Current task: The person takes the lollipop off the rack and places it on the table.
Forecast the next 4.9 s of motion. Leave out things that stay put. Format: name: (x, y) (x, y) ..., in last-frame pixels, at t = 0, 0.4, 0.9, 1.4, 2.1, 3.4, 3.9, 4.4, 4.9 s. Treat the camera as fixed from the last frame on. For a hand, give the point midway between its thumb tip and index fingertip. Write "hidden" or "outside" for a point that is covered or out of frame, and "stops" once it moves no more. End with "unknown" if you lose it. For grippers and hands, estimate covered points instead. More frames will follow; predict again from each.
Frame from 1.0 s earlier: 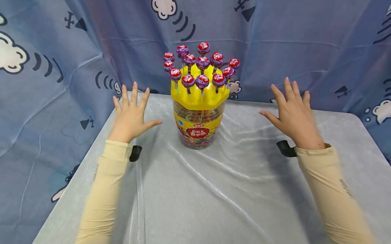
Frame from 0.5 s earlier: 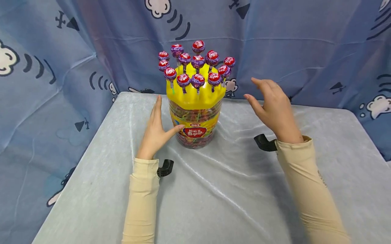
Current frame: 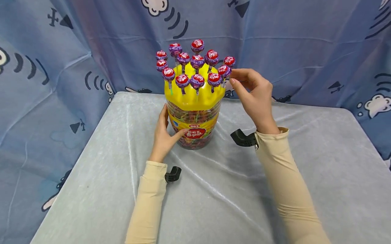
purple and red lollipop: (229, 62) (229, 62) (240, 62) (232, 110) (228, 128) stops
purple and red lollipop: (224, 73) (224, 73) (224, 73) (224, 73) (224, 73) (224, 73) (224, 73) (225, 72) (239, 72)
right hand: (236, 77) (232, 75) (241, 75) (237, 116) (235, 133) (240, 106) (228, 87) (228, 83) (236, 84)

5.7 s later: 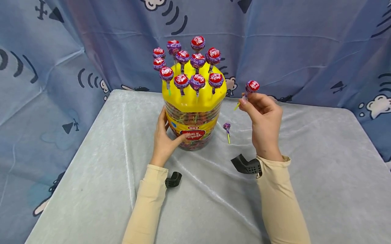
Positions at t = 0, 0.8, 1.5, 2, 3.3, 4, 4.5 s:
purple and red lollipop: (251, 89) (250, 105) (239, 125) (236, 128) stops
right hand: (248, 99) (250, 114) (243, 131) (242, 133) (248, 125) (237, 105) (227, 98)

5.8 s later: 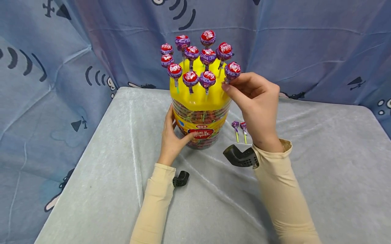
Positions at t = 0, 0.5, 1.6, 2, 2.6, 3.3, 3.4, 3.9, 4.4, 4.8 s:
purple and red lollipop: (232, 73) (249, 74) (263, 106) (261, 111) (256, 119) (255, 126) (254, 126) (252, 127) stops
right hand: (231, 84) (247, 87) (264, 115) (263, 118) (260, 126) (259, 131) (259, 131) (259, 132) (260, 128) (259, 119)

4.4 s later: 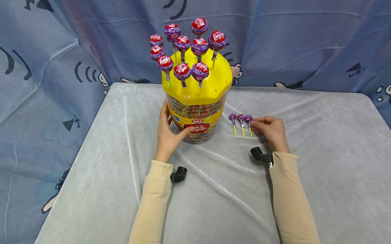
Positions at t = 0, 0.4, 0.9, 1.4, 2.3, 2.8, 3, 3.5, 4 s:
right hand: (257, 121) (257, 112) (250, 99) (239, 90) (225, 60) (219, 59) (218, 59) (219, 57) (221, 53)

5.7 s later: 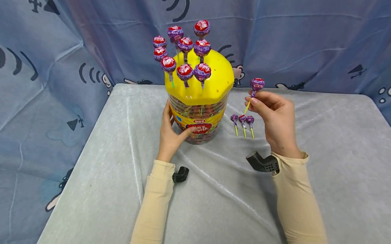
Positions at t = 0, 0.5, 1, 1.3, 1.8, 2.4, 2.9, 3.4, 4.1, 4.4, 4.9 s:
purple and red lollipop: (257, 87) (259, 98) (258, 103) (259, 108) (261, 118) (259, 122) stops
right hand: (257, 97) (260, 106) (262, 111) (263, 115) (267, 124) (266, 125) (268, 125) (267, 118) (244, 99) (231, 93) (215, 86)

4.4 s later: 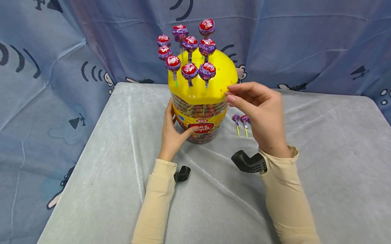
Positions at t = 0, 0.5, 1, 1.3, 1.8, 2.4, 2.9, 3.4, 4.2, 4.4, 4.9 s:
purple and red lollipop: (207, 73) (207, 73) (207, 73) (208, 72) (222, 64) (255, 74) (268, 90) (278, 92) (282, 101) (279, 105) (277, 114)
right hand: (235, 93) (220, 86) (213, 85) (214, 83) (222, 74) (252, 83) (267, 97) (277, 98) (283, 107) (282, 110) (282, 120)

